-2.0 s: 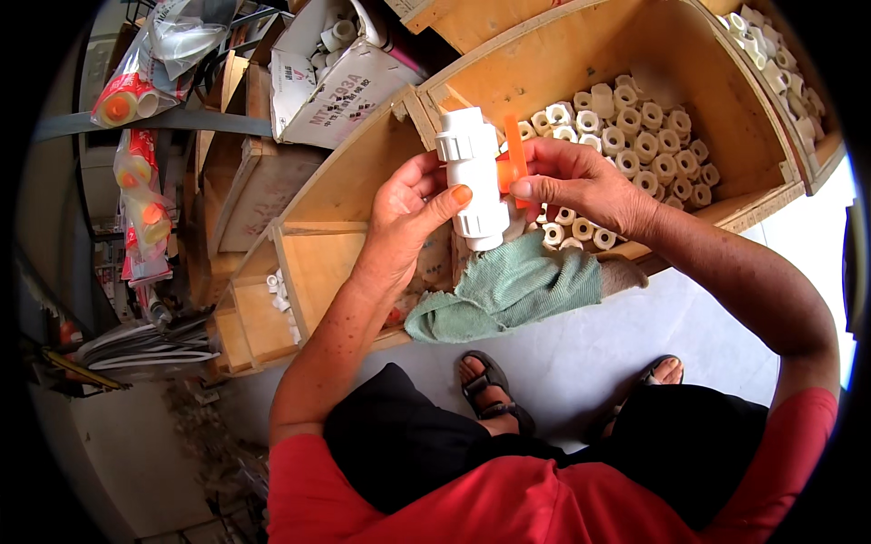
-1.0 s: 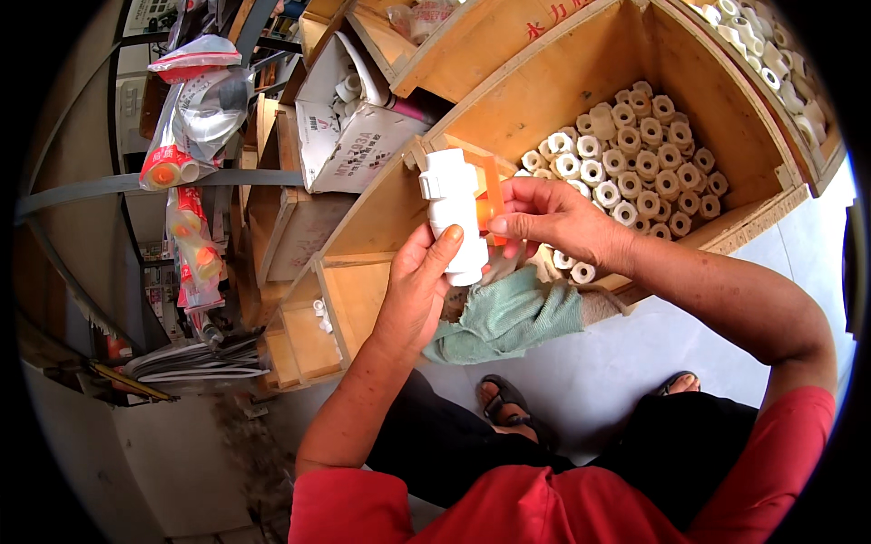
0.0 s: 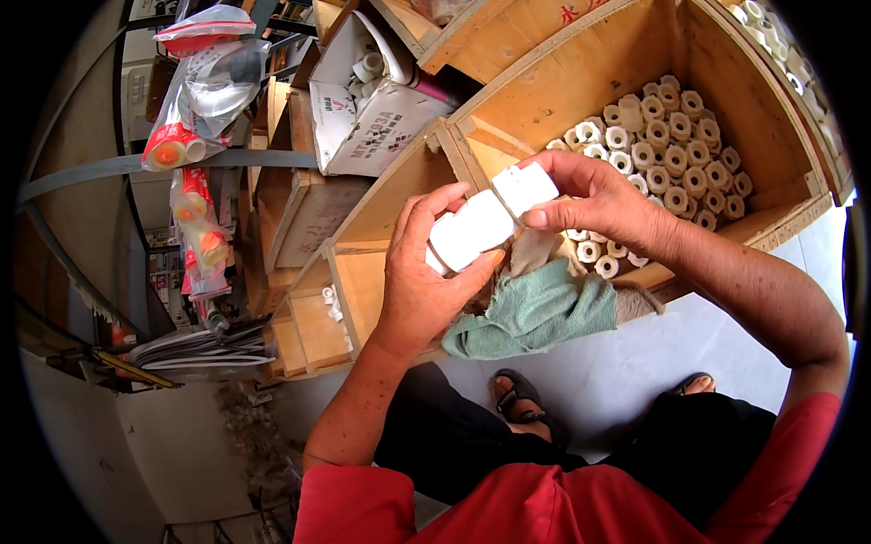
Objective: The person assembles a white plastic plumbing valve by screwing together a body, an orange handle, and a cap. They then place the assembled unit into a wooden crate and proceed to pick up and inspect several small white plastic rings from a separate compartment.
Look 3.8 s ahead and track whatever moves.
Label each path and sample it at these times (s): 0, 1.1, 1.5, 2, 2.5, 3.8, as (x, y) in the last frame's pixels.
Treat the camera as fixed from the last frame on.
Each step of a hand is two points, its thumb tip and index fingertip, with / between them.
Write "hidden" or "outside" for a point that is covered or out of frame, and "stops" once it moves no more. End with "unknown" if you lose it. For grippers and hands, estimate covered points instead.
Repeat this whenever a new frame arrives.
white plastic valve body with orange handle: (480, 222) (482, 233) (485, 239) (480, 235) (478, 228) (490, 227)
white ribbed plastic valve cap: (525, 188) (526, 191) (528, 204) (527, 206) (528, 201) (538, 201)
left hand: (490, 256)/(464, 191) (471, 281)/(456, 211) (461, 282)/(468, 215) (461, 264)/(437, 223) (466, 269)/(442, 204) (481, 268)/(435, 200)
right hand: (529, 221)/(515, 181) (533, 225)/(512, 182) (534, 243)/(506, 185) (531, 250)/(505, 189) (529, 236)/(512, 186) (532, 184)/(531, 213)

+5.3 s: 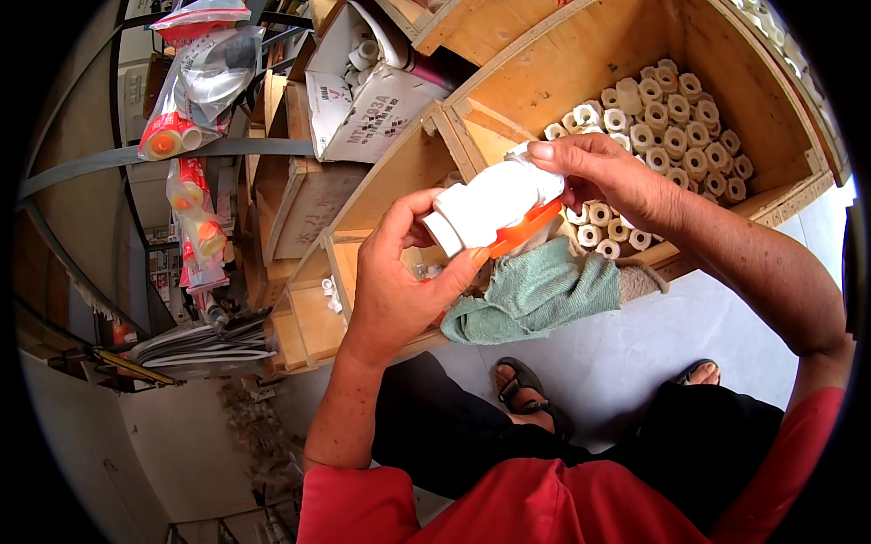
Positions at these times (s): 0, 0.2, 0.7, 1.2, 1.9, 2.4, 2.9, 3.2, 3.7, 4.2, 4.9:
white plastic valve body with orange handle: (495, 201) (495, 204) (499, 201) (494, 200) (494, 202) (499, 222) (483, 216) (473, 200) (480, 209) (481, 214) (480, 218)
white ribbed plastic valve cap: (539, 170) (536, 173) (540, 169) (537, 169) (537, 169) (536, 176) (513, 167) (491, 145) (491, 149) (488, 153) (486, 161)
left hand: (481, 246)/(452, 200) (473, 247)/(457, 226) (428, 213)/(453, 213) (460, 224)/(446, 188) (469, 237)/(446, 188) (480, 245)/(471, 217) (460, 224)/(480, 217) (443, 206)/(481, 210) (475, 222)/(487, 205) (486, 235)/(484, 202) (484, 234)/(485, 197)
right hand: (532, 151)/(532, 183) (531, 156)/(532, 184) (533, 157)/(536, 178) (532, 155)/(536, 179) (534, 153)/(534, 184) (530, 167)/(541, 197) (529, 161)/(522, 176) (522, 189)/(522, 201) (524, 188)/(527, 203) (522, 189)/(525, 203) (523, 193)/(531, 212)

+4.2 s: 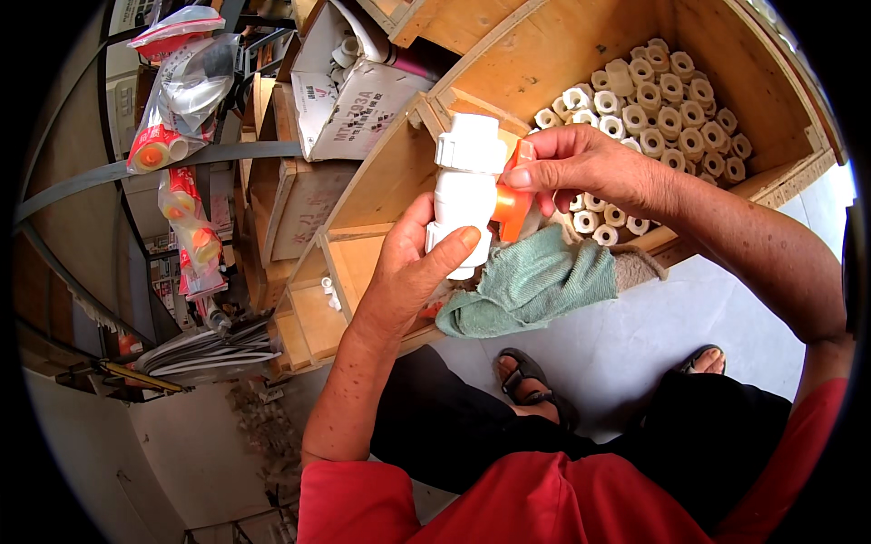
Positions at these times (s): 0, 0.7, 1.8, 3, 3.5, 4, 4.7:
white plastic valve body with orange handle: (467, 205) (466, 210) (448, 211) (479, 192) (479, 202) stops
white ribbed plastic valve cap: (471, 143) (469, 151) (489, 193) (430, 156) (429, 169) (428, 175) (427, 180)
left hand: (472, 227)/(471, 193) (470, 227)/(471, 188) (465, 237)/(439, 176) (424, 183)/(430, 154) (425, 192)/(432, 159) (425, 194)/(438, 155) (413, 202)/(432, 151)
right hand: (508, 178)/(513, 192) (508, 182)/(520, 201) (518, 179)/(492, 170) (517, 159)/(496, 148) (514, 168)/(497, 160) stops

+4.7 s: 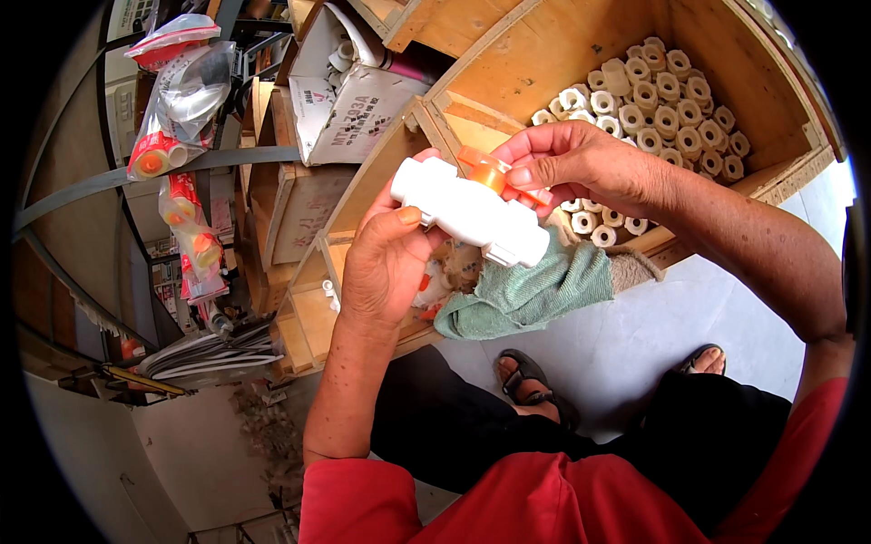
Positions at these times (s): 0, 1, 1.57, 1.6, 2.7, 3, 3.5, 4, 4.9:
white plastic valve body with orange handle: (475, 211) (481, 189) (480, 185) (479, 186) (479, 190) (480, 192) (478, 189) (477, 190) (456, 136)
white ribbed plastic valve cap: (422, 185) (437, 150) (435, 147) (435, 148) (430, 152) (431, 154) (429, 151) (429, 150) hidden
left hand: (408, 207)/(427, 156) (401, 186)/(400, 159) (363, 187)/(378, 161) (361, 188)/(378, 162) (363, 181)/(400, 158) (372, 179)/(404, 155) (371, 180)/(405, 157) (358, 185)/(389, 159) (438, 147)/(453, 124)
right hand: (510, 172)/(492, 168) (512, 178)/(507, 169) (512, 173)/(506, 166) (512, 172)/(506, 166) (510, 174)/(504, 168) (511, 175)/(505, 168) (512, 172)/(505, 166) (511, 172)/(503, 167) (491, 111)/(482, 110)

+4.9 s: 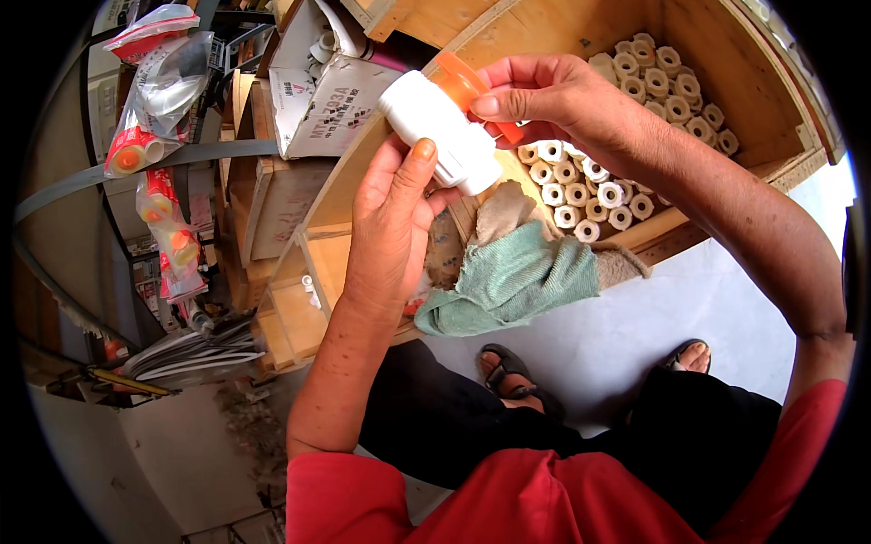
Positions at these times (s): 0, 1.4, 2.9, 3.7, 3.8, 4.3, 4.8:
white plastic valve body with orange handle: (438, 128) (406, 207) (449, 204) (436, 215) stops
white ribbed plastic valve cap: hidden hidden (464, 128) (468, 145) (467, 145) (465, 152) (471, 158)
left hand: (420, 138)/(435, 115) (425, 238)/(376, 185) (461, 234)/(437, 165) (437, 238)/(438, 186) (435, 236)/(438, 187) (433, 231)/(441, 191) (455, 241)/(433, 183)
right hand: (476, 102)/(466, 101) (532, 124)/(529, 118) (489, 115)/(457, 111) (479, 152)/(455, 130) (479, 164)/(454, 129) (472, 163)/(461, 142) (463, 157)/(470, 154)

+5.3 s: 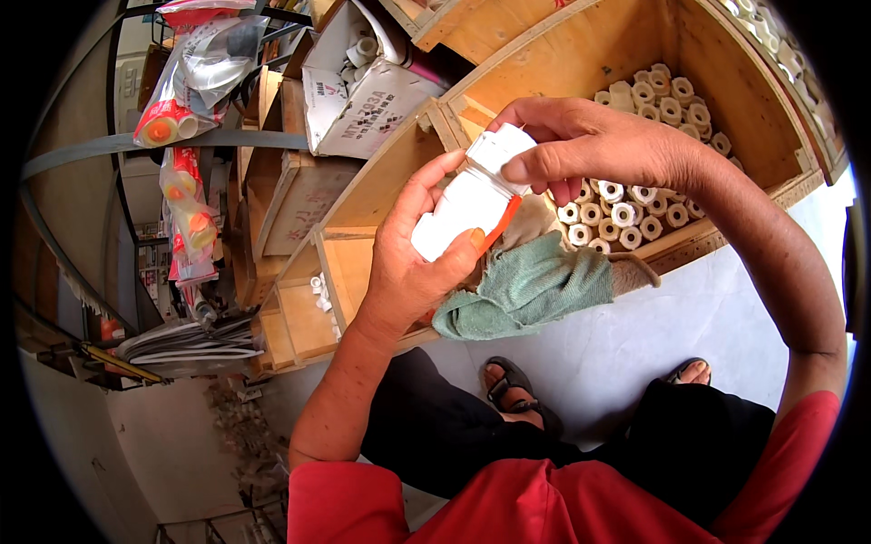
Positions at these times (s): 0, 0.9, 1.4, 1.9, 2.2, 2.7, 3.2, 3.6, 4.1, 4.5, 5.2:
white plastic valve body with orange handle: (465, 209) (472, 221) (468, 221) (468, 219) (476, 222) (474, 222) (474, 223) (482, 228) (481, 229) (485, 247) (488, 247)
white ribbed plastic valve cap: (501, 154) (507, 171) (500, 167) (503, 165) (516, 180) (510, 170) (508, 172) (526, 194) (521, 179) (512, 192) (509, 178)
left hand: (478, 235)/(461, 156) (480, 240)/(467, 165) (473, 238)/(463, 158) (469, 231)/(462, 168) (484, 241)/(466, 173) (481, 235)/(466, 176) (480, 233)/(466, 176) (491, 253)/(472, 179) (490, 246)/(477, 181) (509, 273)/(506, 220) (516, 272)/(510, 210)
right hand: (499, 162)/(516, 168) (505, 181)/(517, 174) (508, 178)/(508, 172) (512, 183)/(501, 164) (500, 174)/(522, 176) (506, 170)/(510, 171) (503, 175)/(506, 167) (497, 174)/(522, 188) (507, 191)/(505, 168) (496, 219)/(510, 189) (492, 230)/(512, 188)

